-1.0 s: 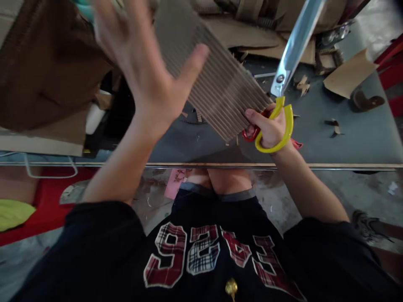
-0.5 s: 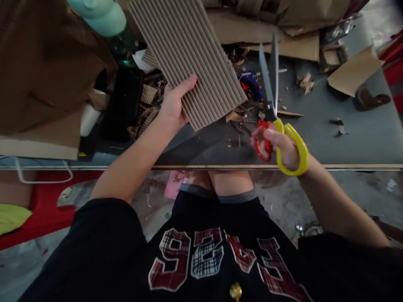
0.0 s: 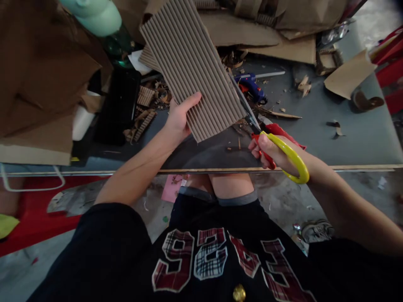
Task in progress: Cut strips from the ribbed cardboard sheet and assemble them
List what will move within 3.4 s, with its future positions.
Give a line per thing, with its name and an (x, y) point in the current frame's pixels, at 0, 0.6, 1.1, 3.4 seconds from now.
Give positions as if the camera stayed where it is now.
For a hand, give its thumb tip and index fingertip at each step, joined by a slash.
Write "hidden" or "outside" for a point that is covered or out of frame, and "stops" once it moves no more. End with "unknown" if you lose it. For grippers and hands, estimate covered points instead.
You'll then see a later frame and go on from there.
ribbed cardboard sheet: (194, 69) (188, 72) (179, 68) (218, 113)
left hand: (198, 93)/(190, 88) (189, 90)/(181, 83) (186, 86)/(179, 80) (196, 89)/(192, 89)

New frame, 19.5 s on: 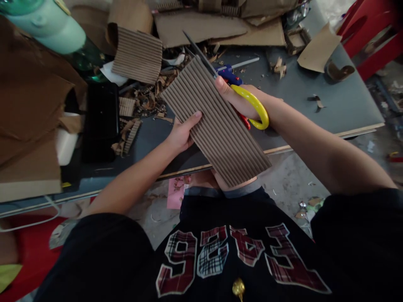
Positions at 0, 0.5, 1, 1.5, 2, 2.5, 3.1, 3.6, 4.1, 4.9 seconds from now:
ribbed cardboard sheet: (214, 122) (205, 112) (190, 122) (194, 126) (191, 87) (203, 76) (225, 36) (202, 118) (188, 115) (178, 98)
scissors with yellow and red handles: hidden (255, 64) (295, 88) (296, 88) (296, 88) (296, 88) (296, 88) (296, 88) (296, 88) (311, 68)
left hand: (200, 113)/(197, 111) (189, 101)/(185, 99) unknown

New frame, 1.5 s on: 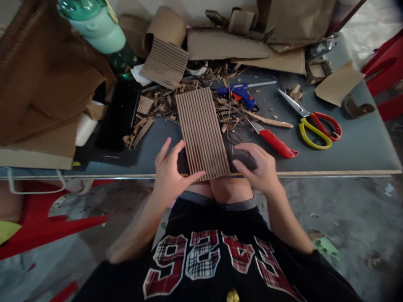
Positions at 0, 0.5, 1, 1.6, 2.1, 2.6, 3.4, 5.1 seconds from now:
ribbed cardboard sheet: (202, 133) (206, 96) (220, 89) (245, 59) (211, 127) (198, 122) (193, 104) (184, 91)
scissors with yellow and red handles: (305, 116) (305, 116) (305, 116) (305, 116) (305, 116) (305, 116) (327, 100) (252, 136)
left hand: (203, 170)/(186, 141) (210, 158)/(188, 136) (206, 152)/(197, 132) (162, 169)/(161, 137) (184, 150)/(172, 135) (171, 141)/(159, 137) (152, 136)/(146, 133) (146, 130)/(140, 132)
right hand: (232, 161)/(232, 149) (230, 159)/(238, 129) (234, 150)/(236, 134) (298, 125)/(279, 119) (265, 106)/(253, 111) (255, 84)/(245, 97) (319, 122)/(325, 122) (241, 147)/(253, 157)

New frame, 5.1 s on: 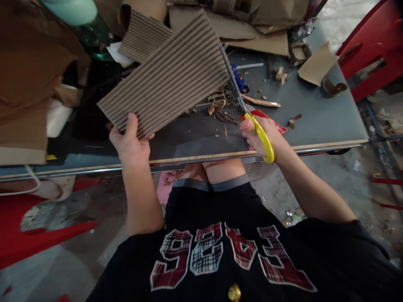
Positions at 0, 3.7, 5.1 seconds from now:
ribbed cardboard sheet: (170, 77) (65, 38) (186, 113)
scissors with yellow and red handles: (246, 112) hidden (291, 86)
left hand: (133, 113)/(126, 116) (50, 94)/(57, 90) (184, 138)/(180, 126)

